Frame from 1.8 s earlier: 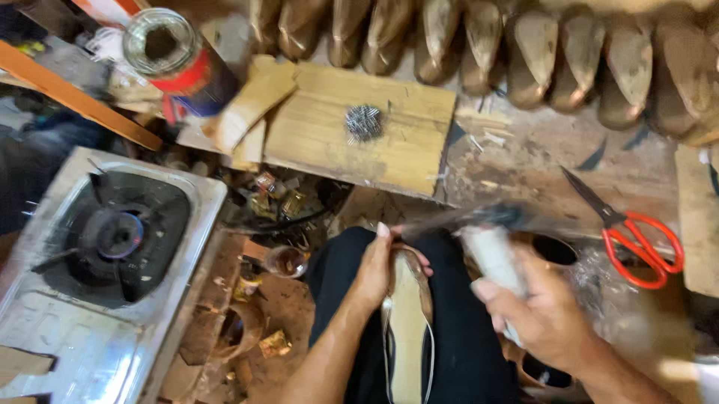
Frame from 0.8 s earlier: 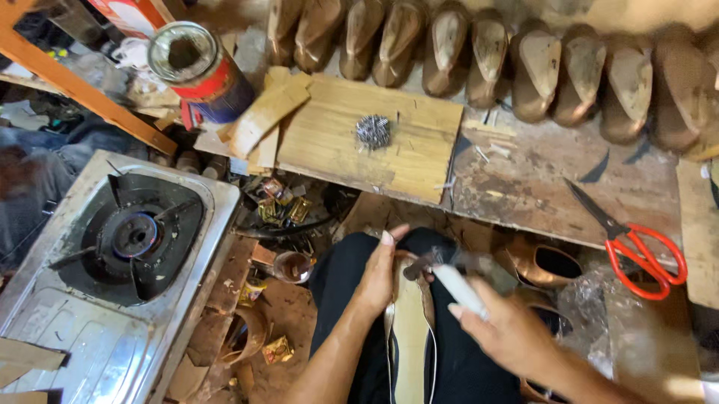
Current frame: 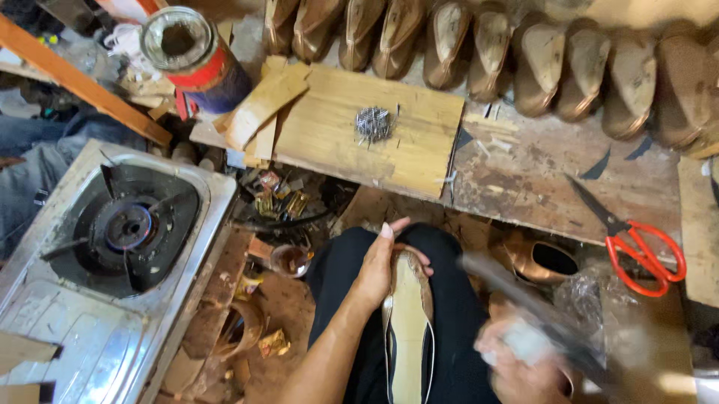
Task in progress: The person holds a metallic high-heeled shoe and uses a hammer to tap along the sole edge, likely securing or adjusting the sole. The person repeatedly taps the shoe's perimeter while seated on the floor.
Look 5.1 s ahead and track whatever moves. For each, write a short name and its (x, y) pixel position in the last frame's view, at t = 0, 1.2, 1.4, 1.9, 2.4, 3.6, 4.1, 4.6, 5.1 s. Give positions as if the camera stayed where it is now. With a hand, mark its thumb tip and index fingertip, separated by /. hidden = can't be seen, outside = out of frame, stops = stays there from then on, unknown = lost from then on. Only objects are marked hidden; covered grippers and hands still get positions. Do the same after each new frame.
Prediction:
bronze shoe on a last: (409, 322) (399, 319) (397, 332) (382, 362) (379, 374) (392, 369) (382, 354) (415, 341) (384, 329)
hammer with white-wrapped handle: (528, 337) (460, 329) (512, 338) (468, 342) (461, 367) (537, 193) (548, 209) stops
left hand: (384, 225)/(410, 217) (372, 224)/(390, 213) (358, 241)/(400, 256) (322, 286)/(371, 304) (313, 300)/(361, 316) (348, 292)/(387, 312) (331, 272)/(372, 295) (295, 259)/(352, 254) (315, 256)/(360, 249)
right hand: (478, 337)/(478, 313) (449, 348)/(447, 307) (487, 358)/(502, 312) (450, 364)/(445, 326) (459, 375)/(449, 324) (533, 209)/(533, 179) (438, 377)/(430, 354) (440, 362)/(431, 332) (429, 363)/(427, 334)

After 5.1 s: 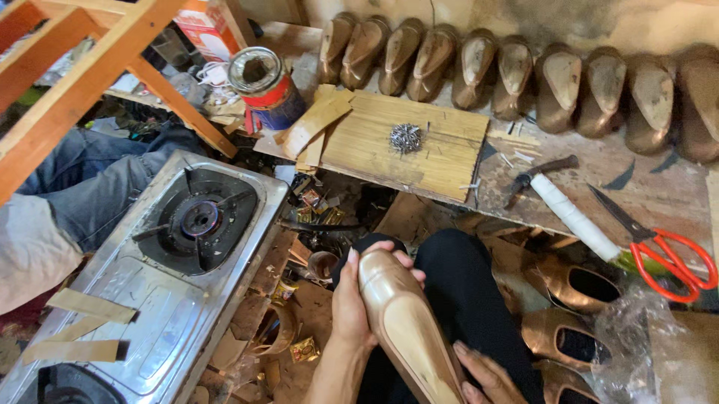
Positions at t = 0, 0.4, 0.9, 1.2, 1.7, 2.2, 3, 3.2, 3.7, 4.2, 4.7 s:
bronze shoe on a last: (411, 328) (439, 336) (442, 355) (460, 357) (459, 356) (462, 357) (436, 346) (411, 282) (417, 255) (430, 261) (416, 274)
lasting pliers with white-wrapped grips: hidden hidden hidden hidden hidden hidden hidden outside outside (464, 306) (454, 287)
left hand: (351, 251)/(391, 246) (405, 293)/(406, 246) (447, 364)/(427, 274) (469, 373)/(448, 276) (477, 357)/(446, 269) (482, 348)/(448, 263) (446, 324)/(422, 251) (418, 275)/(385, 207) (431, 265)/(396, 196) (439, 285)/(422, 216) (425, 275)/(400, 212)
right hand: (456, 371)/(454, 342) (444, 363)/(458, 298) (460, 324)/(452, 286) (482, 324)/(476, 303) (493, 320)/(475, 292) (498, 314)/(500, 303) (483, 333)/(487, 326) outside outside/(457, 401) (474, 331)/(454, 318) (445, 297)/(442, 278)

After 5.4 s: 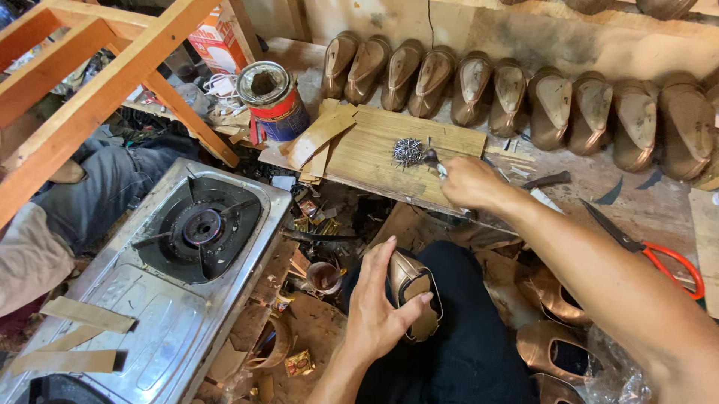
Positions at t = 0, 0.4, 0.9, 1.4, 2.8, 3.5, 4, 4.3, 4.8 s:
bronze shoe on a last: (413, 292) (421, 286) (445, 293) (418, 286) (406, 317) (424, 306) (419, 304) (434, 300) (441, 344)
lasting pliers with white-wrapped grips: (438, 167) (478, 303) (507, 312) (449, 276) (449, 335) (455, 334) (452, 330) (484, 326) (478, 335)
left hand: (426, 298)/(392, 238) (433, 297)/(404, 235) (455, 317)/(436, 251) (426, 283)/(396, 224) (398, 327)/(391, 278) (422, 322)/(409, 267) (431, 339)/(380, 261) (446, 344)/(404, 258) (444, 318)/(425, 256)
right hand: (441, 181)/(439, 186) (479, 320)/(469, 317) (518, 332)/(523, 337) (441, 286)/(436, 260) (460, 336)/(441, 341) (466, 357)/(447, 313) (447, 340)/(447, 331) (469, 332)/(468, 332) (481, 348)/(466, 332)

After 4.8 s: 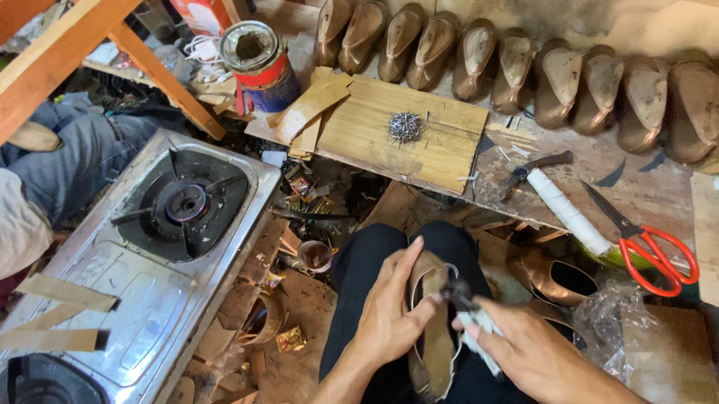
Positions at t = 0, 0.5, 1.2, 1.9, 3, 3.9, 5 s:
bronze shoe on a last: (433, 325) (443, 332) (434, 334) (434, 335) (280, 229) (131, 225) (394, 256)
lasting pliers with white-wrapped grips: (470, 316) (496, 329) (465, 318) (467, 325) (464, 348) (454, 348) (432, 331)
left hand: (437, 300)/(419, 237) (455, 331)/(443, 267) (444, 314)/(431, 259) (434, 312)/(425, 266) (293, 296)/(287, 264) (135, 284)/(70, 232) (364, 271)/(360, 250)
right hand: (472, 329)/(457, 313) (497, 340)/(489, 347) (459, 329)/(453, 311) (462, 338)/(457, 314) (455, 357)/(443, 333) (451, 350)/(453, 329) (434, 353)/(425, 343)

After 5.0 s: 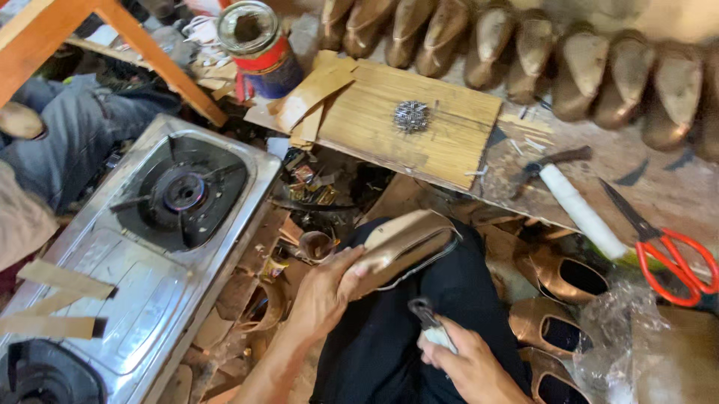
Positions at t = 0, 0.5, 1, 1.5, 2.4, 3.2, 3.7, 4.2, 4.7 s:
bronze shoe on a last: (395, 251) (413, 251) (421, 259) (425, 255) (427, 253) (432, 252) (434, 251) (426, 252) (412, 255)
lasting pliers with white-wrapped grips: (433, 327) (420, 299) (427, 301) (441, 304) (450, 289) (474, 275) (470, 268) (483, 282) (452, 271)
left hand: (364, 265)/(361, 243) (380, 287)/(380, 260) (383, 282)/(390, 262) (407, 280)/(416, 249) (413, 278)/(424, 245) (428, 265)/(432, 237) (435, 255)/(437, 227) (421, 259)/(426, 222) (415, 258)/(419, 231)
right hand: (434, 349)/(426, 339) (431, 327)/(416, 282) (441, 322)/(435, 290) (437, 315)/(424, 302) (459, 312)/(445, 275) (472, 285)/(468, 259) (486, 294)/(476, 264) (471, 287)/(476, 280) (451, 287)/(465, 290)

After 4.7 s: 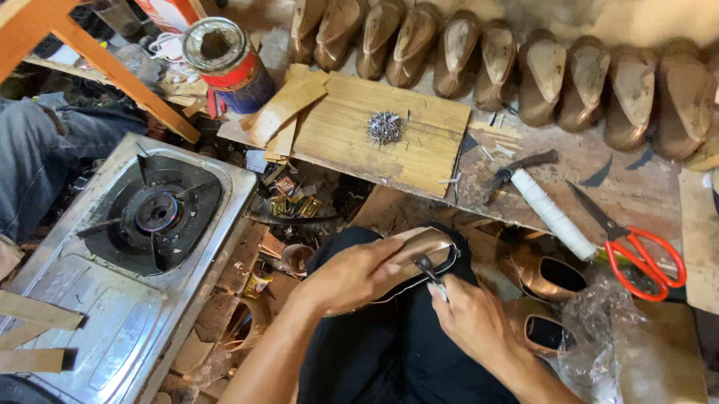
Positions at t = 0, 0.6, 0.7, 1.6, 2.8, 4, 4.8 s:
lasting pliers with white-wrapped grips: (434, 278) (399, 320) (397, 323) (394, 308) (434, 307) (396, 300) (413, 324)
left hand: (396, 268)/(399, 241) (366, 302)/(369, 269) (370, 306)/(372, 273) (376, 285)/(378, 264) (374, 303)/(373, 257) (374, 303)/(372, 255) (381, 294)/(375, 252)
right hand: (434, 294)/(447, 296) (415, 341)/(401, 301) (417, 349)/(400, 303) (409, 328)/(404, 297) (424, 307)/(432, 291) (402, 319)/(406, 307) (410, 334)/(423, 333)

